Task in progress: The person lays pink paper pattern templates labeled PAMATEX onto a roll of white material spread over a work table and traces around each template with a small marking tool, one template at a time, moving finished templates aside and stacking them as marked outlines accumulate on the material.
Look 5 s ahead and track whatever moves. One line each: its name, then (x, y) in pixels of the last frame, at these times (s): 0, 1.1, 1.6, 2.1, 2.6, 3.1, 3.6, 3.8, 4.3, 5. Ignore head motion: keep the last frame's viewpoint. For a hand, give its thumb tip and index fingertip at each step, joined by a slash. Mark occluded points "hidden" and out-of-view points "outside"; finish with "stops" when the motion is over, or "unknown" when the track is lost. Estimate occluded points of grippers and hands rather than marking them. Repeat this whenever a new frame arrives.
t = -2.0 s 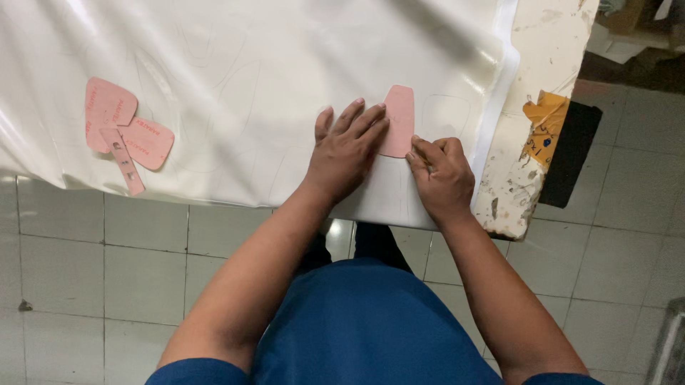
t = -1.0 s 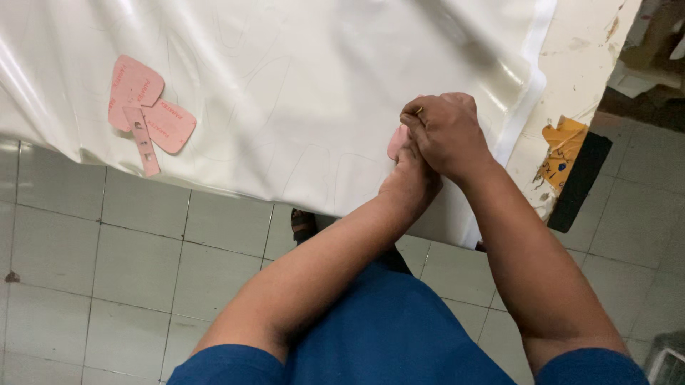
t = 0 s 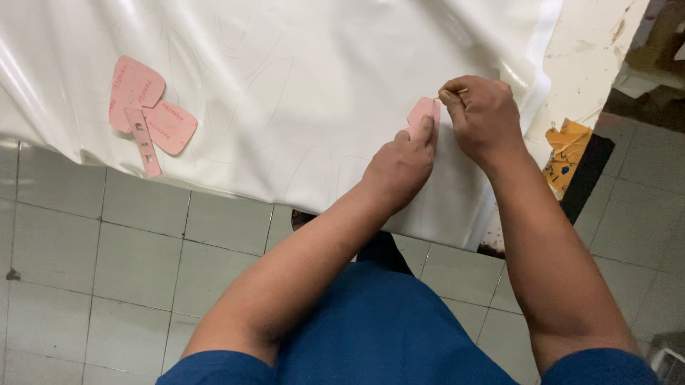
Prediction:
notched pink pattern template: (421, 120) (428, 125) (416, 131) (412, 121) (391, 109) (389, 113) (389, 114) (389, 114) (389, 118) (397, 103)
thin yellow marking tool: (458, 92) (420, 173) (454, 149) (453, 161) (425, 165) (421, 171) (421, 171) (420, 171) (421, 174) (382, 116)
left hand: (416, 157)/(428, 121) (424, 120)/(429, 108) (396, 122)/(393, 126) (389, 130)/(396, 119) (374, 138)/(377, 115) (375, 142)/(374, 119) (372, 143)/(373, 120) (372, 145)/(373, 122) (374, 147)/(375, 124) (387, 176)/(391, 174)
right hand: (444, 91)/(446, 95) (409, 170)/(409, 164) (444, 158)/(437, 148) (439, 168)/(437, 155) (415, 167)/(423, 149) (413, 170)/(422, 150) (412, 170)/(421, 151) (412, 171)/(421, 152) (413, 173)/(422, 154) (371, 122)/(375, 126)

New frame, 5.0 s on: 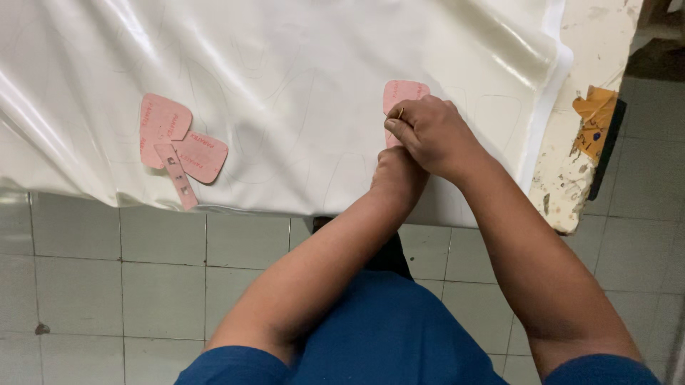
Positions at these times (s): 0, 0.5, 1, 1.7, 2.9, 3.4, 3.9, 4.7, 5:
notched pink pattern template: (402, 101) (403, 99) (394, 106) (401, 102) (408, 110) (405, 110) (400, 78) (359, 109) (359, 109)
thin yellow marking tool: (399, 114) (401, 113) (400, 99) (418, 69) (413, 153) (424, 112) (456, 81) (396, 151) (395, 151)
left hand: (403, 174)/(405, 172) (406, 167)/(410, 156) (407, 155)/(411, 130) (400, 137)/(402, 122) (387, 132)/(400, 130) (385, 132)/(399, 121) (327, 127)/(335, 101) (338, 141)/(341, 109) (338, 143)/(340, 111)
right hand: (389, 122)/(392, 125) (391, 119)/(391, 120) (390, 102)/(392, 107) (407, 70)/(408, 74) (409, 154)/(410, 151) (412, 117)/(414, 114) (421, 88)/(432, 83) (381, 153)/(381, 135) (380, 153)/(380, 135)

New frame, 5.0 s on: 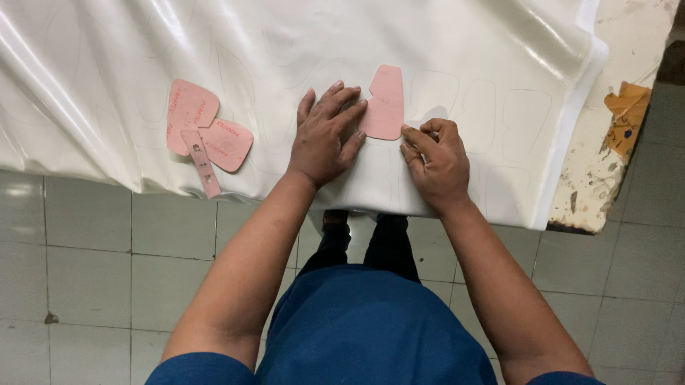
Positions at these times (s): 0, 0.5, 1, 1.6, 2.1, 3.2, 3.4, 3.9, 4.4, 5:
notched pink pattern template: (384, 103) (382, 103) (383, 102) (383, 96) (384, 86) (385, 90) (384, 91) (387, 100) stops
thin yellow marking tool: (420, 145) (417, 145) (418, 146) (393, 121) (370, 98) (400, 44) (410, 52) (410, 131) (387, 139) (393, 150)
left hand: (362, 137)/(365, 105) (360, 135)/(363, 104) (360, 132)/(364, 104) (390, 141)/(388, 118) (396, 151)/(404, 129) (391, 134)/(390, 118) (387, 136)/(389, 121) (385, 89)/(385, 102) (380, 80)/(385, 103) (389, 100)/(391, 100)
right hand: (404, 148)/(405, 129) (403, 148)/(403, 129) (402, 146)/(402, 128) (424, 96)/(422, 92) (358, 107)/(361, 110) (386, 48)/(392, 49) (402, 52)/(407, 52) (411, 133)/(414, 132) (386, 142)/(389, 139) (381, 149)/(379, 154)

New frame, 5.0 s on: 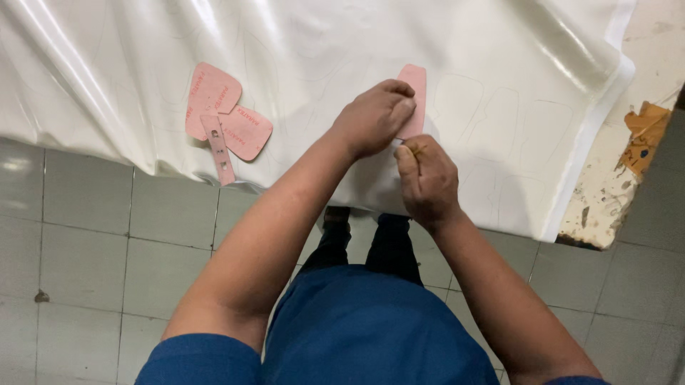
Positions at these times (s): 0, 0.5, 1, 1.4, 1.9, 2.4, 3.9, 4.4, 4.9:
notched pink pattern template: (412, 101) (356, 92) (355, 92) (354, 93) (356, 93) (357, 93) (327, 94) (330, 92) (327, 102)
thin yellow marking tool: (414, 152) (555, 175) (575, 137) (581, 142) (519, 167) (507, 141) (471, 162) (559, 262) (528, 246)
glossy white material sheet: (326, 94) (326, 94) (326, 94) (326, 94) (326, 94) (326, 94) (326, 94) (326, 94) (342, 114)
left hand: (412, 101)/(413, 101) (353, 141)/(356, 107) (350, 142)/(354, 108) (349, 142)/(354, 108) (350, 143)/(356, 107) (352, 142)/(355, 109) (344, 140)/(331, 110) (345, 138)/(335, 109) (337, 134)/(325, 98)
right hand: (402, 149)/(400, 154) (583, 166)/(553, 165) (575, 129)/(565, 127) (575, 134)/(564, 131) (516, 159)/(507, 155) (500, 138)/(493, 130) (465, 151)/(447, 158) (536, 254)/(546, 243) (503, 238)/(507, 234)

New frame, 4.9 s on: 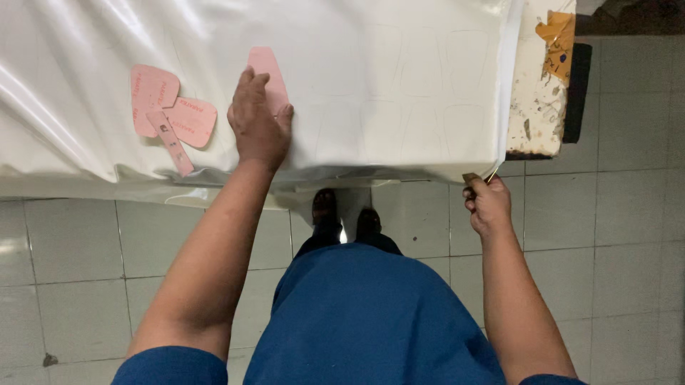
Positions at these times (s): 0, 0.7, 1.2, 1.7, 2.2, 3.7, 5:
notched pink pattern template: (269, 81) (259, 152) (264, 252) (179, 212) (152, 174) (254, 74) (159, 88)
thin yellow marking tool: (491, 175) (524, 166) (491, 165) (524, 167) (537, 184) (269, 60) outside
glossy white material sheet: (278, 80) (295, 107) (269, 95) (276, 105) (255, 106) (213, 45) (213, 45)
large pink PAMATEX template: (153, 95) (153, 95) (153, 95) (153, 95) (153, 95) (205, 151) outside
small pink PAMATEX template: (193, 121) (193, 121) (193, 121) (193, 121) (193, 121) (163, 92) hidden
narrow pink strip with small holes: (170, 142) (170, 142) (170, 142) (170, 142) (170, 142) (162, 117) outside
left hand: (287, 111)/(265, 77) (267, 150)/(230, 114) (263, 253)/(243, 243) (146, 196)/(169, 189) (141, 146)/(156, 148) (174, 132)/(192, 144) (210, 113)/(164, 99)
right hand: (468, 174)/(471, 170) (497, 175)/(502, 176) (468, 166)/(468, 165) (501, 167)/(502, 173) (517, 177)/(514, 183) (271, 70)/(286, 80) outside

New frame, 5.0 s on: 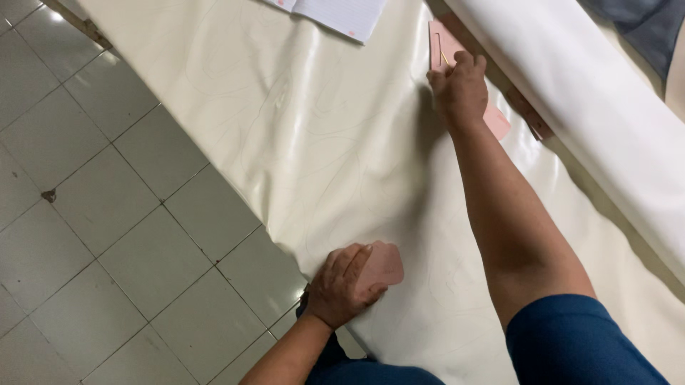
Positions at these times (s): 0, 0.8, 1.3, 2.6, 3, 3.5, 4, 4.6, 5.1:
notched pink pattern template: (381, 264) (373, 268) (392, 224) (416, 240) stops
thin yellow marking tool: (445, 60) (436, 267) (468, 324) outside outside outside outside outside outside
glossy white material sheet: (396, 176) (396, 176) (396, 176) (487, 284) (510, 301) stops
small pink PAMATEX template: hidden (402, 276) (435, 322) outside outside outside stops
pink strip with long slot: (441, 47) (429, 212) stops
left hand: (383, 285)/(367, 245) (378, 269)/(375, 245) (385, 209)/(379, 183) outside outside outside outside outside outside
right hand: (433, 69)/(453, 54) (427, 267)/(432, 254) (457, 328)/(455, 317) outside outside outside outside outside outside

